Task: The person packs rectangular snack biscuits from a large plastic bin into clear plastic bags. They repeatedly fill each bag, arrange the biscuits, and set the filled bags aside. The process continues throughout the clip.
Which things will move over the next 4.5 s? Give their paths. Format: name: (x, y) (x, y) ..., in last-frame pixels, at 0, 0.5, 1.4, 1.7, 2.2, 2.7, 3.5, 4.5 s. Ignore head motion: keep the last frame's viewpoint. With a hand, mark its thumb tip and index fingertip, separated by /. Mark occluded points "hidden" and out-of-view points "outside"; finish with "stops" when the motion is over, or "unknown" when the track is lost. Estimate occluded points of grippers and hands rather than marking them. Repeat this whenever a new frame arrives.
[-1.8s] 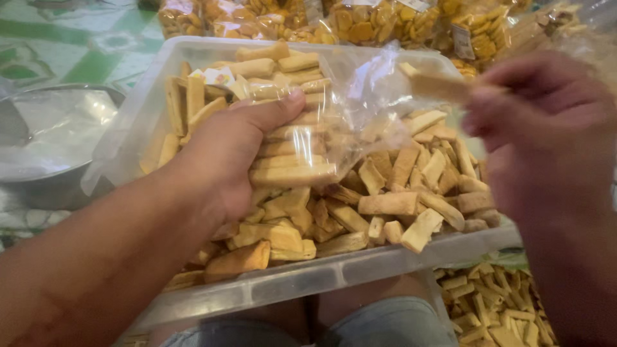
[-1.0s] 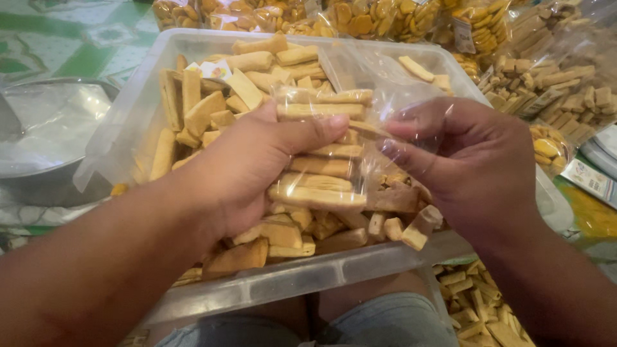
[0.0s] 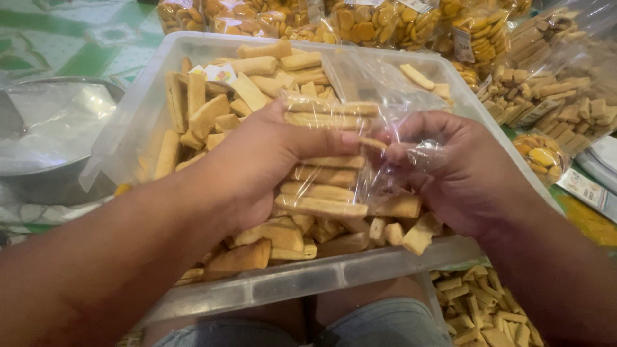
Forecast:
clear plastic bag of biscuits: (347, 159) (350, 169) (345, 164) (342, 165) (371, 131) (356, 110) (370, 86) (384, 88)
small white printed label: (220, 73) (220, 73) (227, 71) (241, 65) (283, 50) (354, 107) (439, 83) (365, 94)
left hand: (354, 138)/(327, 105) (351, 144)/(354, 144) (225, 80)/(220, 59) (222, 71)/(214, 63) (275, 30)/(276, 38) (342, 82)/(337, 84) (355, 116)/(354, 49) (370, 133)/(364, 28)
right hand: (389, 144)/(395, 151) (370, 142)/(372, 119) (398, 123)/(384, 126) (395, 124)/(380, 132) (466, 77)/(429, 84) (418, 69)/(427, 56) (450, 88)/(454, 88) (404, 111)/(401, 103)

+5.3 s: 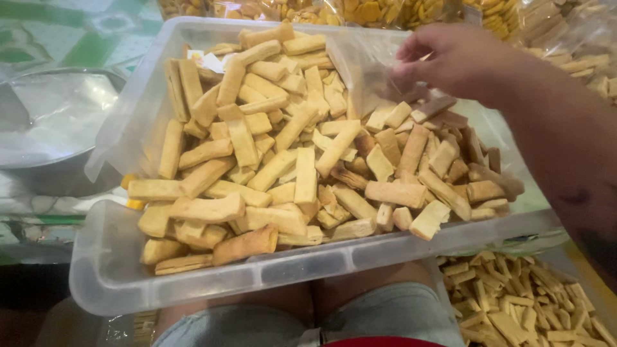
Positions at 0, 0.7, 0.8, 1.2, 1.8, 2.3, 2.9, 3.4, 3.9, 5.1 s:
clear plastic bag: (376, 67) (351, 76) (378, 76) (379, 92) (403, 100) (416, 77) (378, 18) (379, 3) (343, 40) (343, 70)
left hand: (159, 52)/(139, 30) (353, 6)/(361, 25) (362, 25)/(358, 25) (379, 50)/(377, 29) (409, 26)/(397, 12) (386, 20)/(395, 38) (371, 31)/(390, 43) outside/(385, 9) (363, 22)/(360, 24) (297, 32)/(312, 35)
right hand: (396, 73)/(401, 63) (377, 50)/(378, 52) outside (398, 39)/(395, 25) (407, 6)/(384, 14) outside outside (420, 20)/outside (356, 141)/(329, 89) (362, 111)/(337, 90)

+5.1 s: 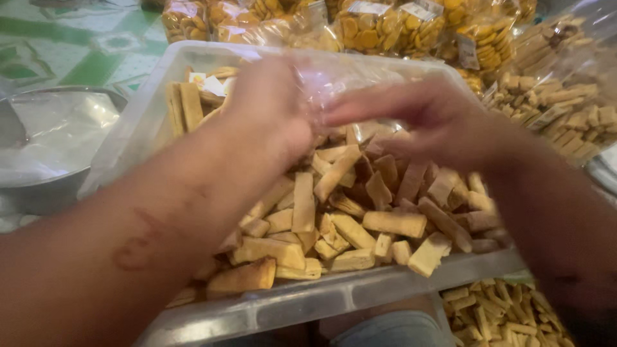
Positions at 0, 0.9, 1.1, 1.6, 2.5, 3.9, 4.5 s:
clear plastic bag: (342, 96) (263, 65) (249, 55) (293, 106) (306, 115) (351, 104) (325, 84)
left hand: (297, 60)/(312, 62) (231, 1)/(247, 13) (232, 8)/(242, 17) (279, 110)/(283, 114) (297, 100)/(294, 91) (308, 56)/(357, 69) (257, 42)/(279, 40)
right hand: (362, 141)/(336, 119) (294, 144)/(285, 98) (257, 169)/(248, 75) (298, 185)/(278, 140) (369, 154)/(348, 121) (408, 117)/(407, 108) (456, 101)/(452, 96)

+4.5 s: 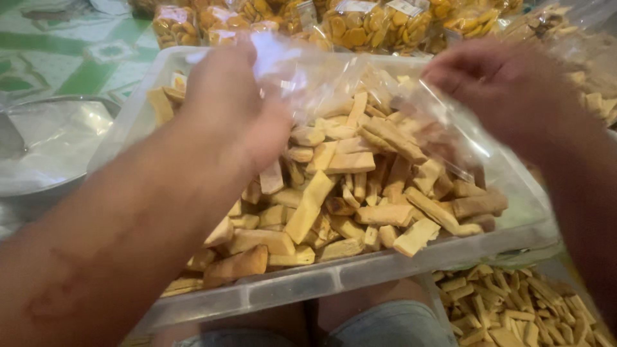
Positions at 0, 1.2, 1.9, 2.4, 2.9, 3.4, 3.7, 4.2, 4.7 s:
clear plastic bag: (308, 82) (310, 90) (311, 94) (312, 92) (313, 93) (315, 92) (316, 89) (316, 91) (318, 95)
empty clear plastic bag: (439, 125) (392, 79) stops
bunch of rectangular biscuits: hidden hidden hidden hidden (387, 174) (398, 177) (397, 182) (395, 165) (371, 156)
left hand: (240, 45)/(262, 42) (262, 47)/(281, 51) (260, 60)/(274, 60) (259, 60)/(277, 60) (260, 59)/(278, 60) (263, 55)/(283, 56) (261, 54)/(282, 55) (264, 53)/(284, 54) (268, 60)/(284, 59)
right hand: (434, 93)/(431, 88) (403, 153)/(406, 130) (401, 144)/(399, 127) (407, 116)/(417, 110) (404, 177)/(389, 169) (408, 184)/(405, 170) (411, 190)/(388, 172) (403, 181)/(375, 162) (385, 191)/(339, 166)

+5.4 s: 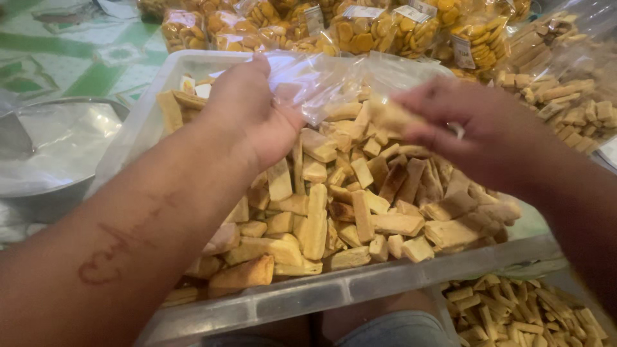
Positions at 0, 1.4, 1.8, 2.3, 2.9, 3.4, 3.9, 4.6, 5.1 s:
clear plastic bag: (318, 87) (307, 69) (344, 100) (416, 115) (406, 123) (375, 120) (337, 109) (346, 87) (362, 101)
bunch of rectangular biscuits: (393, 118) (342, 102) (325, 112) (382, 133) (371, 153) (337, 146) (306, 127) (319, 108) (336, 125)
rectangular biscuit: hidden hidden hidden hidden hidden hidden hidden (398, 66) (344, 87)
left hand: (262, 57)/(292, 53) (320, 74)/(338, 77) (390, 92)/(403, 96) (374, 93)/(377, 116) (365, 101)/(389, 113) (357, 104)/(358, 120) (315, 84)/(319, 96) (317, 62)/(324, 71) (320, 62)/(338, 94)
right hand: (405, 142)/(391, 115) (343, 133)/(347, 73) (359, 129)/(355, 96) (423, 160)/(404, 120) (423, 145)/(404, 97) (416, 137)/(393, 103) (355, 119)/(356, 109) (423, 72)/(419, 64) (383, 78)/(369, 74)

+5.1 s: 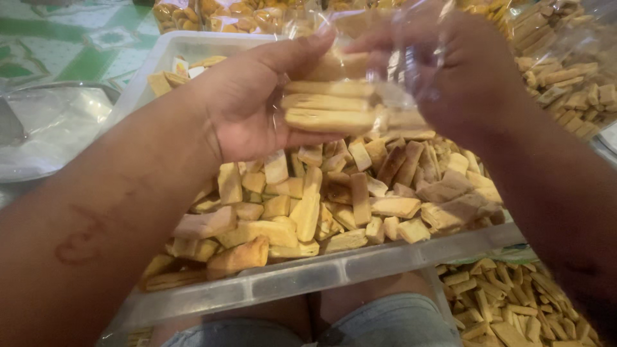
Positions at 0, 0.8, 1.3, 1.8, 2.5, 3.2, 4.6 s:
clear plastic bag: (357, 82) (325, 47) (321, 69) (327, 87) (366, 105) (365, 132) (358, 125)
bunch of rectangular biscuits: (330, 108) (292, 62) (299, 92) (302, 109) (339, 135) (334, 164) (329, 157)
rectangular biscuit: (337, 67) (296, 29) (301, 72) (303, 79) (341, 98) (341, 132) (331, 126)
rectangular biscuit: hidden hidden hidden (425, 97) (417, 63) (355, 115) (343, 110)
left hand: (312, 41)/(332, 76) (280, 16)/(287, 38) (294, 45)/(305, 55) (288, 62)/(297, 78) (325, 73)/(339, 88) (346, 101)/(361, 115) (334, 90)/(346, 98)
right hand: (378, 57)/(363, 53) (397, 52)/(397, 43) (349, 170)/(315, 172) (438, 76)/(435, 69) (456, 69)/(460, 56) (399, 114)/(388, 115) (362, 84)/(361, 67)

